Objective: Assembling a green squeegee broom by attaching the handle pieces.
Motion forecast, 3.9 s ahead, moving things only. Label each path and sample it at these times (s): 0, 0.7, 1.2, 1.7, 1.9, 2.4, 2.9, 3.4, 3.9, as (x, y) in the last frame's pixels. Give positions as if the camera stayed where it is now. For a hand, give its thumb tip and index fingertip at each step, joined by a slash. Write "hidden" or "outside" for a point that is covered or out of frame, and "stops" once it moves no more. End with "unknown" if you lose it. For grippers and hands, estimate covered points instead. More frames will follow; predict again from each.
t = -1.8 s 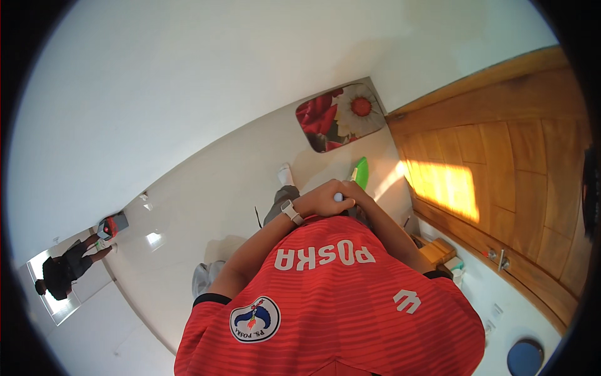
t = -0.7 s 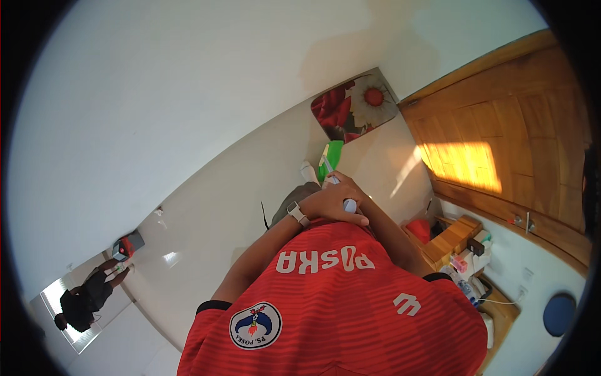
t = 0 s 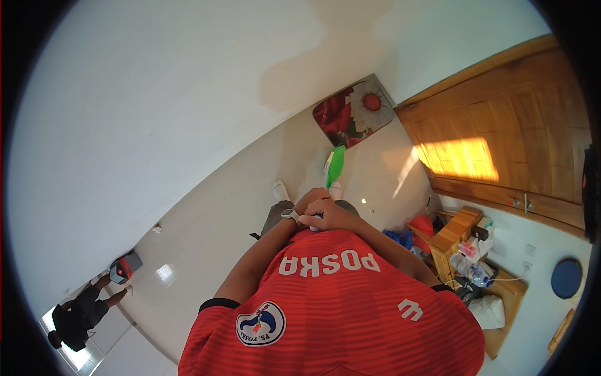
green broom with pale handle: (329, 175) (275, 150) (245, 159) (245, 167) (253, 166) (275, 155) (218, 183) (191, 204) (217, 186)
left hand: (332, 198)/(327, 201) (293, 168)/(287, 174) (283, 172)/(279, 172) (290, 171)/(284, 172) (308, 173)/(298, 176) (305, 169)/(296, 173) (261, 186)/(260, 184) (232, 209)/(232, 205) (256, 201)/(254, 201)
right hand: (303, 224)/(306, 227) (254, 196)/(254, 192) (257, 172)/(252, 167) (275, 167)/(271, 167) (288, 175)/(284, 176) (267, 187)/(264, 184) (227, 182)/(226, 172) (199, 210)/(197, 207) (201, 228)/(198, 222)

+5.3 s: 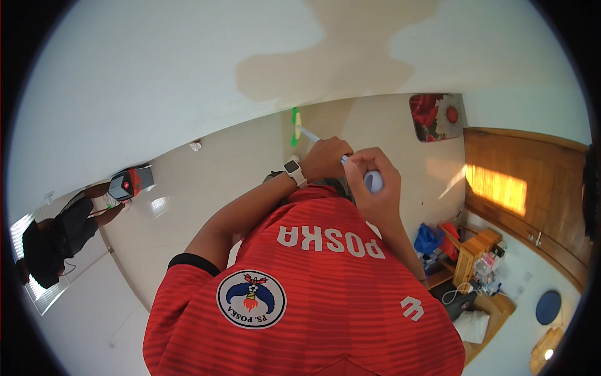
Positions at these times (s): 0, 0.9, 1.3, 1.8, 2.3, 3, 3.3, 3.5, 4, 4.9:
green broom with pale handle: (314, 137) (323, 129) (242, 150) (227, 165) (243, 149) (200, 161) (219, 165) (269, 157) (377, 145) (416, 149)
left hand: (350, 169)/(344, 164) (346, 164)/(354, 160) (284, 161)/(282, 159) (272, 193)/(276, 188) (267, 182)/(276, 176) (242, 169)/(250, 160) (276, 182)/(288, 173) (302, 196)/(309, 188) (365, 171)/(360, 165) (403, 167)/(396, 162)
right hand: (350, 164)/(354, 162) (339, 142)/(343, 135) (272, 147)/(274, 140) (218, 191)/(224, 185) (227, 167)/(232, 165) (215, 161)/(215, 158) (245, 173)/(248, 171) (267, 197)/(275, 195) (332, 150)/(336, 151) (410, 163)/(409, 169)

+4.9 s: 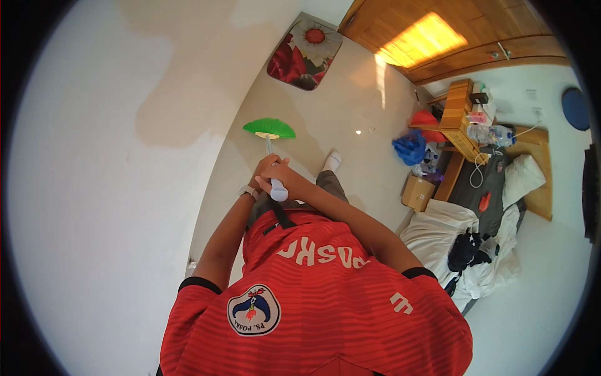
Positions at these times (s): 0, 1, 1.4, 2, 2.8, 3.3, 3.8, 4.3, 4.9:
green broom with pale handle: (269, 148) (388, 139) (370, 164) (397, 122) (431, 165) (436, 186) (421, 158) (405, 168) (382, 166)
left hand: (287, 162)/(277, 166) (375, 152)/(376, 149) (377, 168)/(377, 165) (397, 159)/(402, 139) (423, 192)/(426, 189) (419, 187)/(419, 182) (412, 176)/(410, 173) (405, 170)/(402, 167) (375, 155)/(371, 153)
right hand: (261, 185)/(267, 188) (373, 151)/(376, 158) (366, 158)/(373, 162) (403, 161)/(408, 161) (437, 185)/(441, 186) (444, 183)/(444, 184) (430, 181)/(431, 181) (406, 174)/(399, 161) (379, 167)/(375, 151)

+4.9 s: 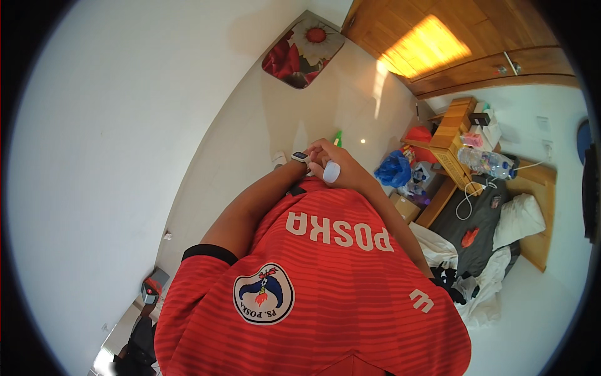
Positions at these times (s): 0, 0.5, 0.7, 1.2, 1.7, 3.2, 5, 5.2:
green broom with pale handle: (332, 170) (288, 132) (275, 131) (285, 131) (344, 138) (286, 109) (341, 107) (315, 101)
left hand: (334, 158)/(332, 155) (300, 135)/(298, 134) (285, 125)/(280, 127) (294, 125)/(287, 130) (342, 169)/(351, 165) (277, 106)/(274, 107) (331, 88)/(336, 90) (301, 79)/(305, 81)
right hand: (311, 169)/(311, 151) (274, 156)/(278, 151) (267, 150)/(274, 149) (282, 145)/(290, 149) (328, 162)/(333, 164) (270, 122)/(277, 115) (330, 114)/(337, 99) (301, 105)/(309, 94)

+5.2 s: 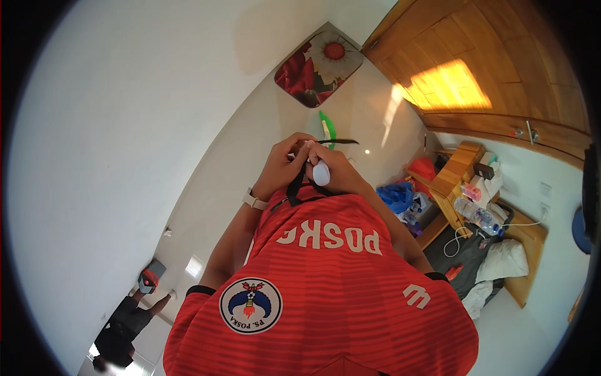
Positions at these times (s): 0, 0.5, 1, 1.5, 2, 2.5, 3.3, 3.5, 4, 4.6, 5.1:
green broom with pale handle: (322, 169) (361, 155) (376, 172) (312, 162) (308, 183) (320, 204) (251, 190) (251, 195) (284, 189) (300, 163) (279, 126)
left hand: (311, 144)/(315, 143) (333, 156)/(325, 168) (335, 160)/(325, 165) (270, 169)/(258, 173) (290, 161)/(295, 183) (305, 164)/(314, 191) (262, 192)/(261, 190) (270, 186)/(262, 189) (300, 193)/(302, 185) (315, 158)/(310, 159) (293, 126)/(290, 124)
right hand: (308, 171)/(317, 161) (324, 182)/(339, 177) (332, 192)/(330, 180) (278, 178)/(270, 165) (293, 189)/(292, 172) (302, 199)/(301, 190) (219, 227)/(235, 224) (213, 237)/(228, 234) (245, 236)/(259, 230) (274, 217)/(280, 208) (263, 152)/(275, 154)

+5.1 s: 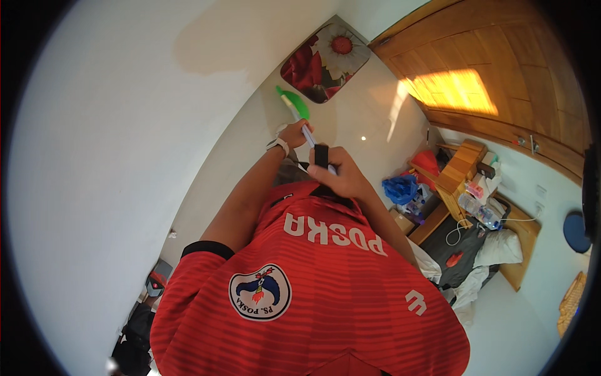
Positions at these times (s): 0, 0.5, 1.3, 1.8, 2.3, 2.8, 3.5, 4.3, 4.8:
green broom with pale handle: (308, 135) (332, 123) (400, 101) (364, 73) (370, 60) (375, 55) (402, 74) (411, 82) (400, 51)
left hand: (314, 130)/(309, 126) (324, 121)/(318, 118) (401, 105)/(393, 97) (370, 110)/(370, 88) (342, 96)/(347, 81) (341, 83)/(337, 75) (391, 108)/(375, 108) (397, 144)/(395, 127) (385, 93)/(384, 89)
right hand: (311, 174)/(321, 174) (374, 133)/(369, 140) (395, 133)/(403, 140) (369, 105)/(376, 110) (370, 106)/(381, 102) (385, 96)/(387, 95) (414, 120)/(414, 116) (428, 132)/(425, 128) (409, 86)/(408, 88)

